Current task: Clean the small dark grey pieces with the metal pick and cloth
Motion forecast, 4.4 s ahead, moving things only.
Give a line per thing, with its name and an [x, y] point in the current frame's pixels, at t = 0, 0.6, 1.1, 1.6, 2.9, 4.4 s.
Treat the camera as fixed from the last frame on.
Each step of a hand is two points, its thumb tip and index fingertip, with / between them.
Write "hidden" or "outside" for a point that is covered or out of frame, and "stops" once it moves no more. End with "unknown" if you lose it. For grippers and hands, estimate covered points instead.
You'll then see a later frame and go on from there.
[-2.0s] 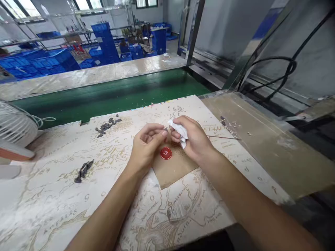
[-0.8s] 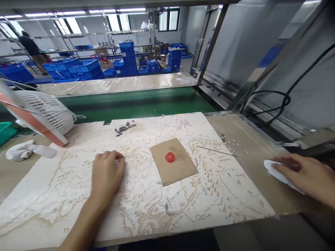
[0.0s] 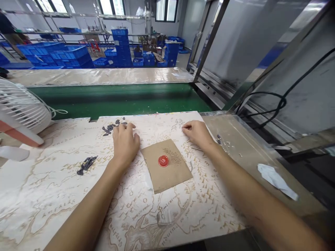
small dark grey piece: hidden hidden [164, 141] [164, 142] [162, 139] [159, 136]
left hand: [135, 133]/[136, 128] [124, 125]/[127, 125] [164, 143]/[162, 139] [166, 140]/[166, 143] [164, 143]/[164, 145] [164, 139]/[160, 138]
right hand: [185, 129]/[181, 130] [173, 131]/[173, 131] [167, 138]/[168, 139] [166, 141]/[166, 143] [159, 143]/[163, 140] [162, 137]/[166, 137]

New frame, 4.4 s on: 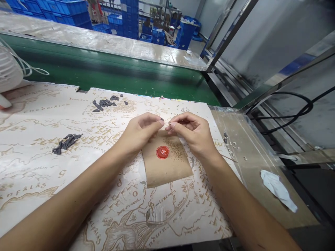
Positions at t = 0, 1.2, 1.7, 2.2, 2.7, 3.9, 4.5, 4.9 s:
small dark grey piece: [163, 122] [159, 124] [167, 128] [168, 129] [168, 130] [168, 127] [127, 123] [64, 135]
left hand: [168, 126]/[162, 125] [161, 125]/[160, 123] [168, 128]/[167, 128] [170, 129]/[170, 129] [170, 129]/[169, 129] [170, 127]/[168, 128] [128, 124]/[125, 125] [67, 135]/[59, 138]
right hand: [167, 122]/[171, 124] [174, 145]/[176, 148] [171, 132]/[176, 133] [168, 129]/[172, 130] [168, 129]/[171, 130] [169, 126]/[171, 125] [195, 118]/[187, 113] [187, 119]/[181, 119]

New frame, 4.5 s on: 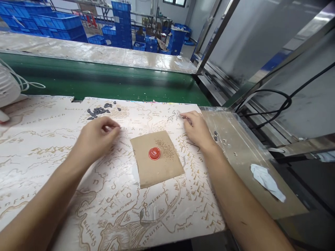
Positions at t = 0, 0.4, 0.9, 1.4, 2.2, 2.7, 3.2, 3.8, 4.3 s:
small dark grey piece: [120, 128] [61, 143] hidden hidden hidden hidden hidden hidden hidden
left hand: [121, 130]/[119, 130] [64, 144]/[56, 146] [97, 117]/[95, 113] [113, 123]/[113, 126] [165, 120]/[168, 119] [165, 122]/[168, 123] [161, 124]/[166, 124] [157, 127]/[161, 129] [154, 127]/[162, 129]
right hand: [186, 119]/[178, 116] [178, 121]/[173, 121] [180, 122]/[177, 124] [166, 121]/[169, 121] [172, 119]/[179, 116] [165, 120]/[178, 116] [168, 123]/[178, 118] [160, 148]/[166, 147] [160, 152]/[161, 152]

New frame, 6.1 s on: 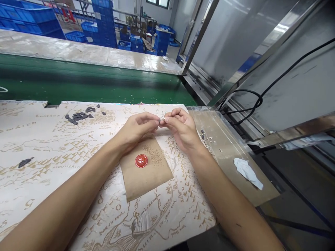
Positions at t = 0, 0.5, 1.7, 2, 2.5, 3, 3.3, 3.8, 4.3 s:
small dark grey piece: [161, 122] [158, 123] [159, 125] [158, 125] [159, 124] [159, 120] [159, 122] [158, 122] [114, 127]
left hand: [163, 123]/[160, 121] [161, 120]/[156, 122] [160, 124]/[158, 123] [161, 125]/[159, 124] [164, 123]/[159, 123] [165, 123]/[158, 120] [166, 123]/[159, 121] [165, 125]/[158, 123] [120, 125]/[118, 124]
right hand: [164, 118]/[174, 115] [164, 116]/[176, 114] [158, 124]/[169, 120] [158, 124]/[168, 121] [158, 122]/[170, 119] [159, 120]/[173, 116] [159, 121]/[173, 117] [159, 121]/[174, 120] [176, 121]/[175, 118]

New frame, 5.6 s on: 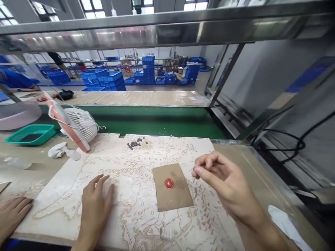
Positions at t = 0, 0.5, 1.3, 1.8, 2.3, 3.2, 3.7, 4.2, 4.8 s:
tiny silver pin: hidden [154, 194] [141, 193] [166, 205] [175, 193] [170, 184] [181, 185] [180, 190] [180, 197]
left hand: [116, 183]/[114, 177] [153, 197]/[154, 199] [144, 195]/[142, 198] [167, 207]/[165, 213] [176, 193]/[176, 199] [132, 152]/[135, 150] [133, 153]/[134, 152] [139, 174]/[142, 170] [141, 173]/[143, 174]
right hand: [194, 168]/[209, 171] [153, 195]/[171, 202] [141, 191]/[155, 196] [168, 205]/[180, 209] [177, 192]/[186, 196] [175, 186]/[176, 190] [184, 186]/[188, 191] [183, 191]/[187, 196] [181, 195]/[189, 202]

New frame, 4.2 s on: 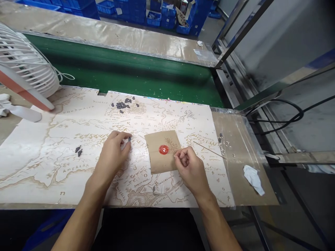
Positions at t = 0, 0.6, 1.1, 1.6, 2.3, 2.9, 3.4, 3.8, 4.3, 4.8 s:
small dark grey piece: [129, 139] [130, 139] [160, 163] [170, 165] [169, 169] [168, 169] [167, 167] [167, 166] [164, 166] [103, 147]
tiny silver pin: [174, 155] [175, 162] [173, 165] [173, 165] [172, 168] [170, 169] [170, 167] [169, 165] [166, 164] hidden
left hand: [129, 140]/[132, 136] [131, 139]/[133, 141] [163, 162]/[159, 163] [170, 163]/[167, 164] [172, 166]/[169, 167] [170, 167]/[167, 167] [168, 166]/[166, 166] [169, 164]/[166, 165] [163, 162]/[159, 163] [102, 148]/[101, 148]
right hand: [177, 156]/[182, 160] [176, 160]/[184, 166] [175, 162]/[185, 167] [176, 163]/[186, 168] [175, 167]/[187, 174] [172, 170]/[183, 178] [173, 168]/[183, 174] [172, 168]/[182, 175] [172, 166]/[179, 171] [189, 123]/[185, 120]

